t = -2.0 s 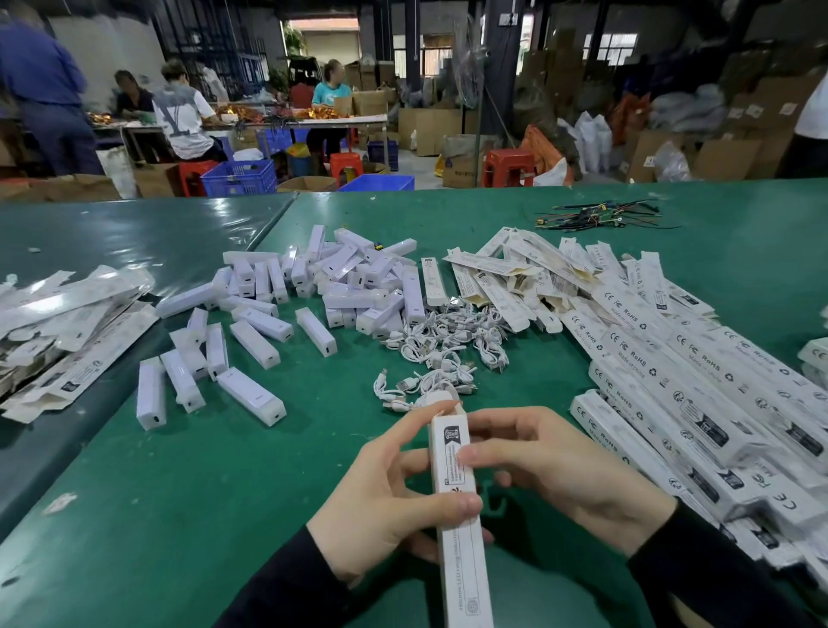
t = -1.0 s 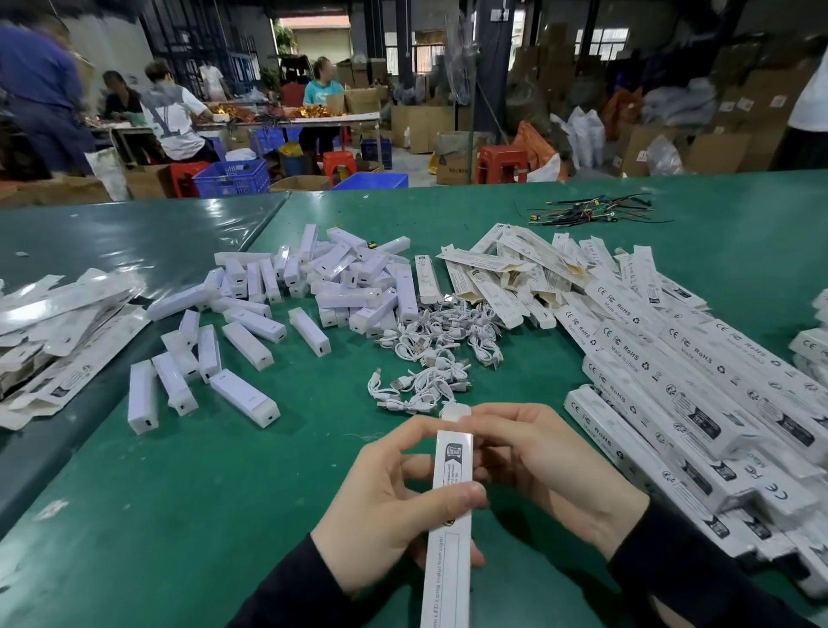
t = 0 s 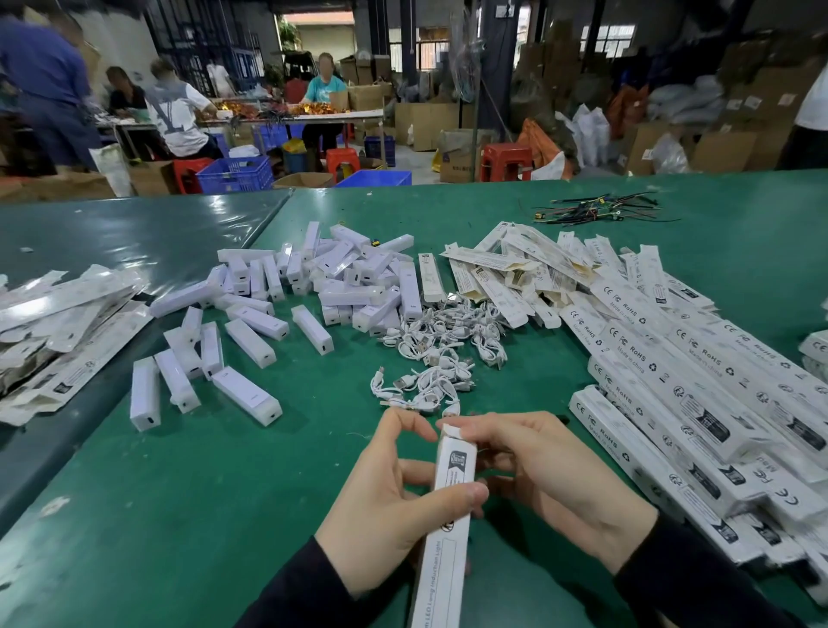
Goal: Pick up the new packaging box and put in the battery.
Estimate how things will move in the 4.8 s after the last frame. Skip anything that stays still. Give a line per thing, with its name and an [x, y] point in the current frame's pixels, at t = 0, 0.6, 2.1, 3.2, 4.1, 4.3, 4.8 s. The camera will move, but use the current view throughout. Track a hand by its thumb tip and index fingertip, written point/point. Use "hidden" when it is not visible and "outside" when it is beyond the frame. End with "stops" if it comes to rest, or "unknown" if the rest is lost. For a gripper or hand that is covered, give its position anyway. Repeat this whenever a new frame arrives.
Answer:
long white packaging box: [445, 531] [401, 540] [331, 459] [395, 488] [389, 514] [387, 513] [392, 529]
white rectangular battery: [246, 395] [246, 395] [354, 366] [492, 378] [506, 356] [510, 365] [518, 379]
left hand: [483, 503]/[433, 442] [456, 467]/[437, 417] [317, 373]/[350, 390] [394, 407]/[426, 400] [431, 444]/[469, 442] [430, 441]/[473, 428] [434, 466]/[472, 413]
right hand: [449, 432]/[429, 432] [446, 443]/[427, 434] [364, 379]/[367, 358] [503, 373]/[484, 364] [548, 342]/[537, 319] [544, 343]/[530, 315] [549, 353]/[521, 316]

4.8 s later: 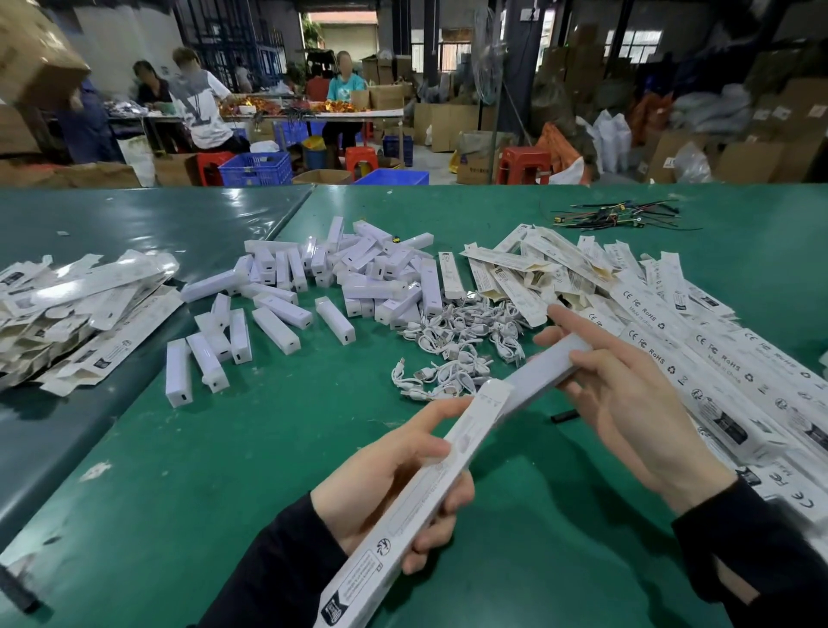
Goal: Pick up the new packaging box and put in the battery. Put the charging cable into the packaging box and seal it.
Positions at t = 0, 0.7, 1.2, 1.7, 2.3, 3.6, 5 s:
long white packaging box: [417, 505] [428, 510] [435, 503] [415, 491] [389, 477] [417, 502] [425, 522]
coiled white charging cable: hidden hidden hidden hidden [482, 417] [488, 390] hidden
left hand: [458, 448]/[494, 402] [478, 471]/[487, 435] [486, 481]/[504, 441] [477, 457]/[463, 421] [437, 430]/[418, 405] [487, 479]/[476, 462] [495, 535]/[508, 495]
right hand: [569, 351]/[543, 314] [573, 349]/[549, 303] [524, 404]/[494, 336] [494, 379]/[465, 405] [477, 429]/[502, 440] [486, 398]/[471, 377] [502, 451]/[488, 451]

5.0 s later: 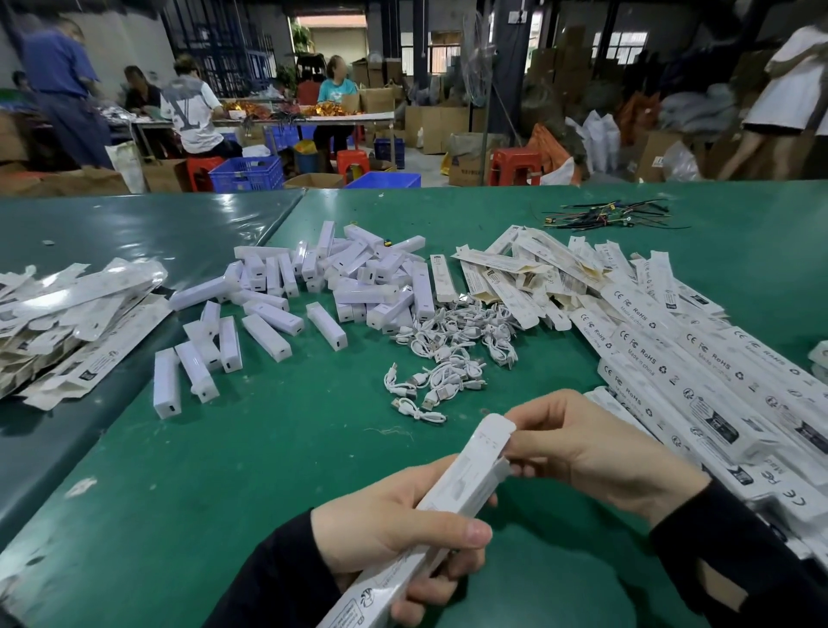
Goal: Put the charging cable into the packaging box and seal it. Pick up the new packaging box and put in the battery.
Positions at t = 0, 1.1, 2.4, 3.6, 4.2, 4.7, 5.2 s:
long white packaging box: [420, 531] [433, 499] [451, 510] [442, 518] [427, 461] [816, 331] hidden
left hand: [491, 542]/[504, 501] [475, 453]/[469, 403] [495, 462]/[488, 416] [489, 475]/[450, 431] [390, 387]/[374, 387] [348, 389]/[364, 391] [360, 393]/[373, 395]
right hand: [497, 457]/[483, 456] [472, 423]/[457, 405] [484, 387]/[451, 386] [464, 408]/[437, 411] [416, 450]/[391, 439] [809, 306]/[802, 283] [647, 265]/[633, 246]

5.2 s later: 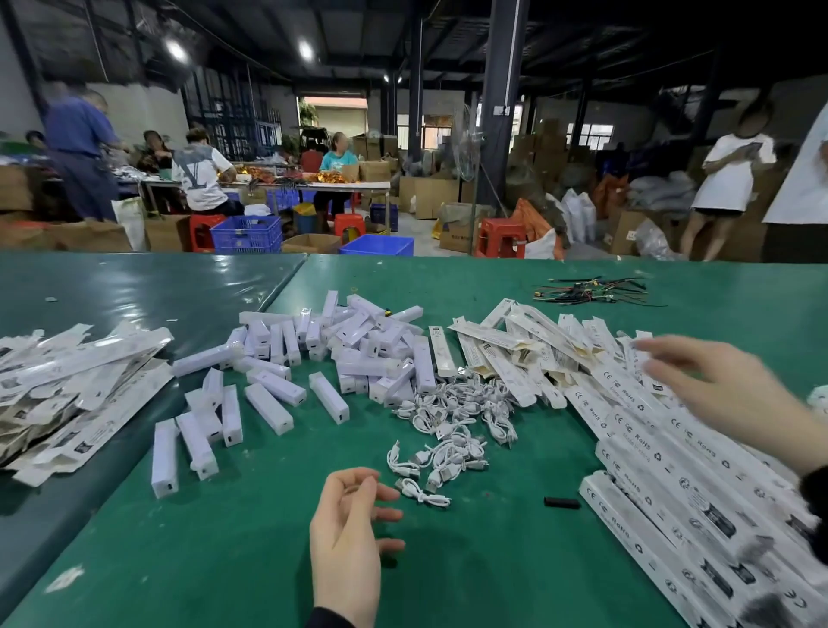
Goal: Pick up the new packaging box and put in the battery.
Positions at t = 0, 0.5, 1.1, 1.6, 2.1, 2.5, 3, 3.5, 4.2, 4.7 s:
long white packaging box: [442, 351] [439, 346] [442, 354] [386, 522] [470, 558] [481, 562] [475, 589] [467, 614] [475, 610] outside
left hand: [365, 479]/[378, 481] [370, 485]/[371, 472] [390, 472]/[385, 453] [424, 504]/[404, 488] [509, 565]/[507, 596] [498, 536]/[461, 526] [487, 545]/[474, 490] [504, 575]/[486, 528] [518, 603]/[492, 501] [511, 599]/[490, 542]
right hand: [635, 361]/[621, 341] [441, 364]/[427, 345] [490, 409]/[487, 390] [459, 549]/[464, 559] [485, 509]/[486, 470] [486, 523]/[497, 469] [474, 527]/[460, 502] [469, 517]/[453, 488] [488, 509]/[473, 484] [483, 518]/[455, 505]

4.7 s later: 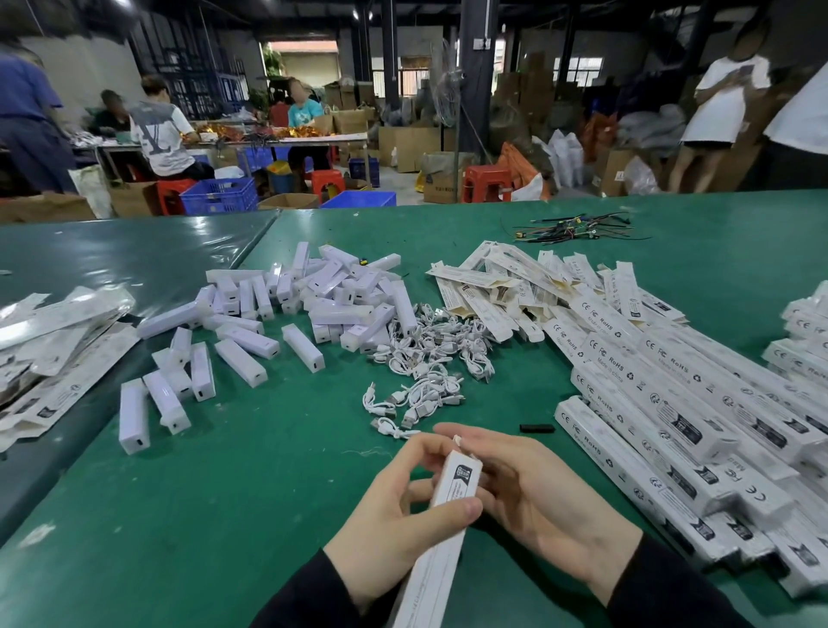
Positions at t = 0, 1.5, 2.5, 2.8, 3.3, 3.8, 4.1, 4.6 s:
long white packaging box: [437, 544] [304, 446] [308, 447] [311, 454] [384, 491] [408, 497] [415, 499] [421, 505]
white rectangular battery: hidden hidden hidden [416, 328] [465, 403] [501, 398] [507, 363] [486, 386]
bunch of white batteries: [364, 315] [364, 315] [319, 375] [332, 380] stops
left hand: [480, 513]/[462, 464] [286, 394]/[305, 397] [306, 406]/[315, 408] [290, 391]/[335, 406] [385, 420]/[418, 434] [421, 439]/[436, 439] [433, 447]/[451, 428] [453, 473]/[457, 419]
right hand: [455, 442]/[428, 434] [346, 343]/[356, 285] [311, 357]/[314, 357] [415, 336]/[406, 294] [464, 388]/[442, 364] [493, 343]/[460, 359] [507, 343]/[489, 349] [464, 369]/[462, 392]

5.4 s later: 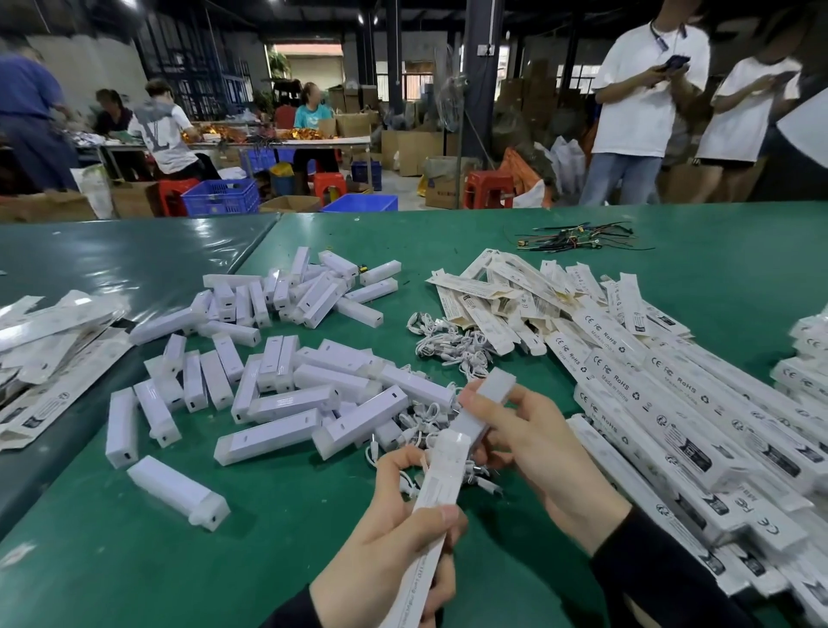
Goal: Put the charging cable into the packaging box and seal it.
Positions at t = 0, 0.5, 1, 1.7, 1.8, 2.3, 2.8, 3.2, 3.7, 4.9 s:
long white packaging box: [424, 537] [398, 532] [378, 532] [364, 539] [369, 540] [379, 541] [358, 535] [365, 544] [370, 551] [375, 560]
coiled white charging cable: hidden hidden hidden [462, 437] [449, 460] [428, 503] [415, 482] [418, 482] [450, 462] hidden
left hand: [456, 525]/[435, 463] [438, 499]/[424, 456] [423, 486]/[403, 445] [395, 451]/[393, 450] [408, 454]/[407, 450] [447, 507]/[444, 475] [414, 479]/[408, 449] [418, 482]/[421, 457] [434, 471]/[426, 461] [435, 497]/[449, 470]
right hand: [455, 395]/[462, 388] [434, 412]/[411, 417] [487, 379]/[464, 404] [482, 417]/[485, 415] [467, 434]/[465, 425] [437, 467]/[426, 462] [380, 521]/[372, 448] [393, 489]/[384, 458] [444, 419]/[436, 419] [425, 454]/[409, 465]

